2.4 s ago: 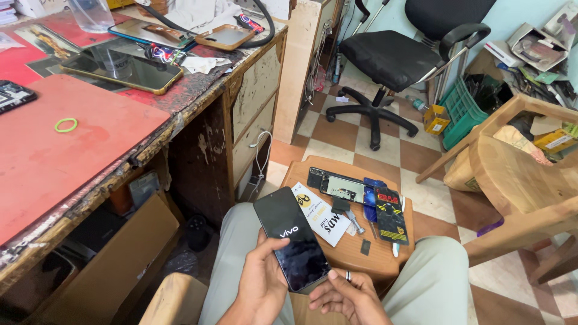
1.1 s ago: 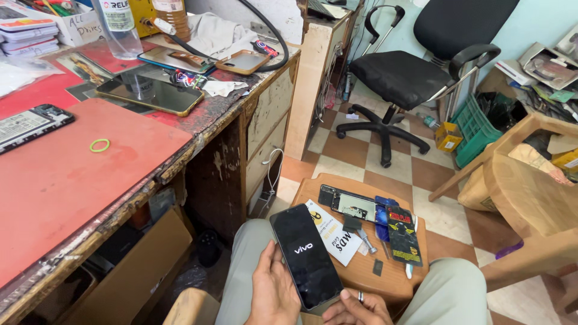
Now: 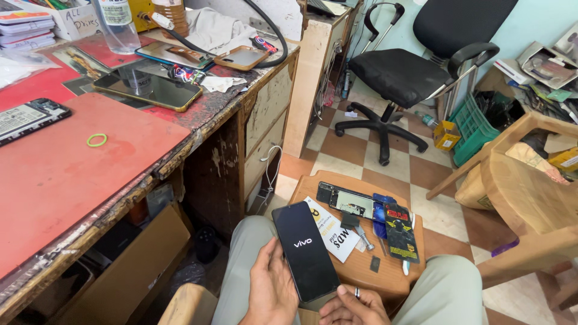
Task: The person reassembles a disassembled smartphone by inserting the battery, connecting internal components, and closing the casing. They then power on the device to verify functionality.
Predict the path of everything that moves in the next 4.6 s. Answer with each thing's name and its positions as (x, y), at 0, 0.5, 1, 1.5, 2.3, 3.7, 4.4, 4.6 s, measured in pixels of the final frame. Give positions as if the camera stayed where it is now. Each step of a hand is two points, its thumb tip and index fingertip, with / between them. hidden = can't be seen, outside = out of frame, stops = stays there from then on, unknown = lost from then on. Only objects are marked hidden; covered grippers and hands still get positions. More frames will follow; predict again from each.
left hand: (271, 240)/(299, 231) (275, 240)/(300, 233) (278, 240)/(301, 233) stops

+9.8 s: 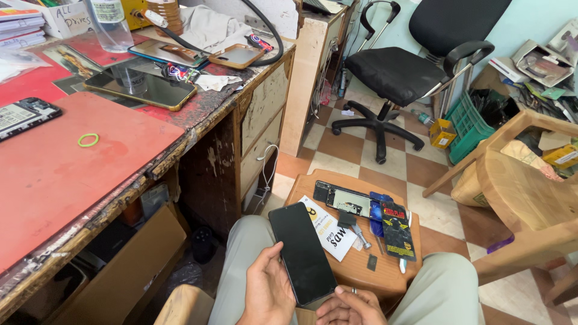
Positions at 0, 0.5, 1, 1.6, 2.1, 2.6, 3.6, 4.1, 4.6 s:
black Vivo smartphone: (302, 252) (302, 253) (302, 254) (301, 255) (295, 263) (295, 265) (319, 291) (328, 303) (329, 306)
left hand: (277, 244)/(299, 238) (277, 244)/(299, 238) (277, 246)/(296, 239) (288, 244)/(291, 232) (255, 232)/(289, 230) (262, 234)/(287, 232) (327, 273)/(325, 255) (336, 294)/(340, 278) (337, 297)/(339, 286)
right hand: (340, 285)/(329, 301) (340, 286)/(329, 300) (340, 289)/(328, 300) (341, 289)/(329, 302) (340, 291)/(328, 292) (341, 291)/(329, 294) (362, 302)/(349, 248) (355, 321)/(336, 250) outside/(336, 258)

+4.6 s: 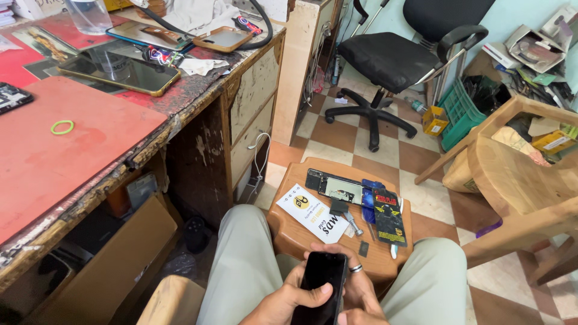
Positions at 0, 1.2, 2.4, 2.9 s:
black Vivo smartphone: (320, 293) (321, 294) (302, 277) (306, 269)
left hand: (328, 285)/(331, 273) (328, 285)/(331, 273) (270, 236)/(287, 237) (275, 233)/(294, 232)
right hand: (345, 313)/(327, 246) (343, 314)/(328, 250) (325, 283)/(316, 263) (324, 282)/(316, 268)

